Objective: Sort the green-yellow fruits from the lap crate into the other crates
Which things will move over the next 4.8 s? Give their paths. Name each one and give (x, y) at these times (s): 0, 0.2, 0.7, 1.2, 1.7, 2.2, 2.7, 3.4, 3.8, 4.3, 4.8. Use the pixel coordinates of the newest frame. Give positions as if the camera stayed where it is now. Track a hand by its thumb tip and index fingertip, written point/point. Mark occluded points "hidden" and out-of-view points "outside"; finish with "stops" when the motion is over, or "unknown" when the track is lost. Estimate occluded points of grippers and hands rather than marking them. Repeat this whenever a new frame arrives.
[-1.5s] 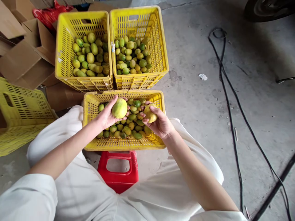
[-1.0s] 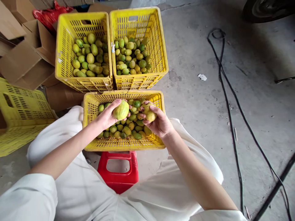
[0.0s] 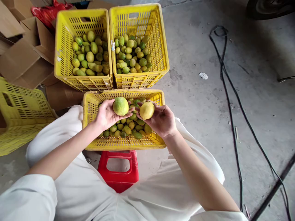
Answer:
large green-yellow lemon: (120, 106) (119, 106) (122, 106) (121, 106) (118, 107) (117, 106) (120, 104) (120, 107) (123, 109) (126, 115) (123, 113)
left hand: (117, 99)/(123, 99) (118, 98)/(122, 100) (117, 99)/(123, 95) (117, 98)/(124, 95) (114, 93)/(122, 92) (115, 92)/(122, 93) (115, 94)/(124, 91) (117, 96)/(125, 95) (118, 99)/(127, 100) (123, 105)/(130, 105) (129, 110)/(127, 105)
right hand: (153, 105)/(149, 102) (152, 103)/(146, 102) (154, 104)/(147, 102) (153, 101)/(147, 104) (146, 107)/(145, 102) (151, 106)/(149, 104) (152, 105)/(147, 101) (150, 106)/(146, 101) (151, 104)/(141, 101) (146, 106)/(144, 101) (143, 109)/(144, 103)

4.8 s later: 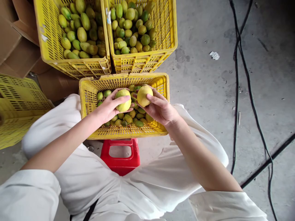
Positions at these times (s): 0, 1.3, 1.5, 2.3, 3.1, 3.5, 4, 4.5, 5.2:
large green-yellow lemon: (123, 100) (119, 96) (118, 96) (116, 87) (116, 87) (119, 93) (121, 98) (123, 96) (119, 97)
small yellow lemon: (145, 96) (148, 98) (148, 100) (151, 93) (145, 96) (148, 96) (150, 101) (153, 98) (154, 99)
left hand: (130, 96)/(128, 91) (122, 88)/(120, 88) (119, 87)/(118, 86) (109, 82)/(116, 78) (117, 86)/(116, 80) (117, 82)/(124, 83) (124, 84)/(124, 88) (126, 89)/(126, 87) (126, 92)/(122, 87)
right hand: (146, 95)/(147, 88) (147, 93)/(143, 87) (149, 92)/(143, 91) (158, 85)/(151, 83) (150, 92)/(146, 87) (152, 89)/(147, 87) (151, 91)/(144, 92) (151, 89)/(149, 89) (151, 90)/(147, 91)

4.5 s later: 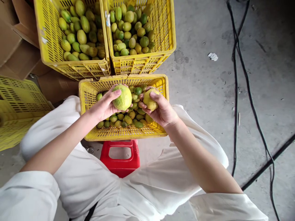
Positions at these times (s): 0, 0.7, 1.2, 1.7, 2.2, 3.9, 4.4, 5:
large green-yellow lemon: (122, 98) (118, 98) (116, 98) (119, 95) (116, 93) (81, 41) hidden hidden
small yellow lemon: (151, 99) (152, 101) (152, 97) (147, 94) (149, 92) hidden hidden hidden
left hand: (124, 91)/(125, 89) (124, 94)/(121, 88) (121, 91)/(121, 88) (113, 83)/(121, 83) (109, 81)/(120, 84) (57, 49)/(72, 48) (125, 115)/(119, 108) (120, 110)/(114, 104)
right hand: (149, 91)/(147, 91) (150, 92)/(146, 92) (148, 90)/(147, 86) (150, 94)/(150, 87) (156, 86)/(150, 83) (154, 90)/(154, 86) (154, 89)/(155, 86) (162, 87)/(165, 85)

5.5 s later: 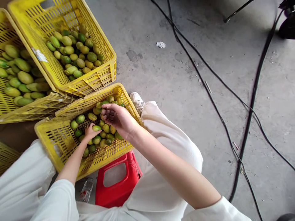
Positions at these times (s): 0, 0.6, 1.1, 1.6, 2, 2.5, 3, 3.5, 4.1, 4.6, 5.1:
large oblong green-yellow lemon: (96, 128) (60, 142) (56, 131) (62, 130) (64, 130) (57, 132) (60, 134) (63, 134) (65, 132) (68, 126) (69, 128)
small green lemon: hidden hidden (96, 120) (95, 124) (91, 120) (97, 122) (92, 126) (94, 122) (95, 120) (93, 117) (89, 119)
left hand: (101, 130)/(96, 126) (60, 150)/(65, 126) (54, 126)/(62, 120) (51, 121)/(62, 120) (52, 125)/(62, 119) (48, 123)/(63, 120) (54, 122)/(62, 121) (55, 122)/(64, 122) (57, 122)/(66, 121) (57, 122)/(62, 118) (56, 123)/(65, 118)
right hand: (104, 107)/(102, 107) (70, 130)/(74, 120) (86, 116)/(92, 114) (84, 121)/(91, 115) (88, 113)/(88, 109) (85, 115)/(91, 113) (82, 128)/(88, 116) (85, 120)/(88, 113) (86, 116)/(89, 111) (89, 111)/(93, 104) (87, 113)/(90, 108)

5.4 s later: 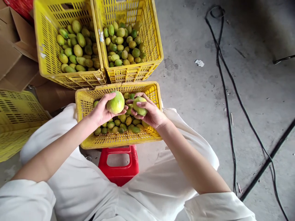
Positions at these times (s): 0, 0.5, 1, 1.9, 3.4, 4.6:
large oblong green-yellow lemon: (116, 103) (116, 99) (117, 96) (117, 104) (117, 100) (117, 97)
small green lemon: (140, 106) (141, 102) (139, 97) (145, 101) (143, 98) (150, 94)
left hand: (117, 91)/(120, 95) (117, 91)/(119, 91) (113, 89)/(117, 87) (120, 94)/(120, 96) (112, 90)/(121, 91) (111, 90)/(119, 89)
right hand: (138, 102)/(138, 97) (140, 96)/(141, 92) (143, 94)/(140, 89) (145, 93)/(142, 93) (148, 91)/(146, 90) (155, 87)/(151, 85)

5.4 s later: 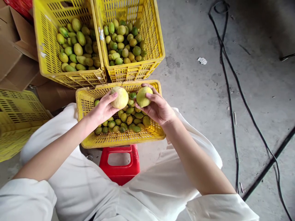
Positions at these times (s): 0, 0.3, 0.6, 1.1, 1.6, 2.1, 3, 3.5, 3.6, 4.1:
large oblong green-yellow lemon: (119, 98) (115, 99) (115, 96) (113, 96) (112, 96) (112, 106) (100, 97) (84, 45) stops
small green lemon: (144, 96) (149, 97) (149, 97) (147, 94) (144, 96) (141, 106) hidden hidden hidden hidden
left hand: (119, 93)/(121, 90) (115, 89)/(118, 90) (111, 86)/(114, 88) (107, 86)/(115, 87) (106, 84)/(116, 87) (113, 96)/(113, 98) (93, 91)/(96, 90) (92, 85)/(94, 83) (109, 103)/(111, 101) (117, 124)/(115, 120)
right hand: (145, 94)/(146, 87) (150, 88)/(148, 87) (148, 90)/(147, 88) (151, 84)/(148, 86) (147, 89)/(144, 87) (137, 100)/(139, 99) (147, 87)/(146, 87) (150, 89)/(151, 88) (150, 89)/(152, 88) (157, 100)/(159, 98)

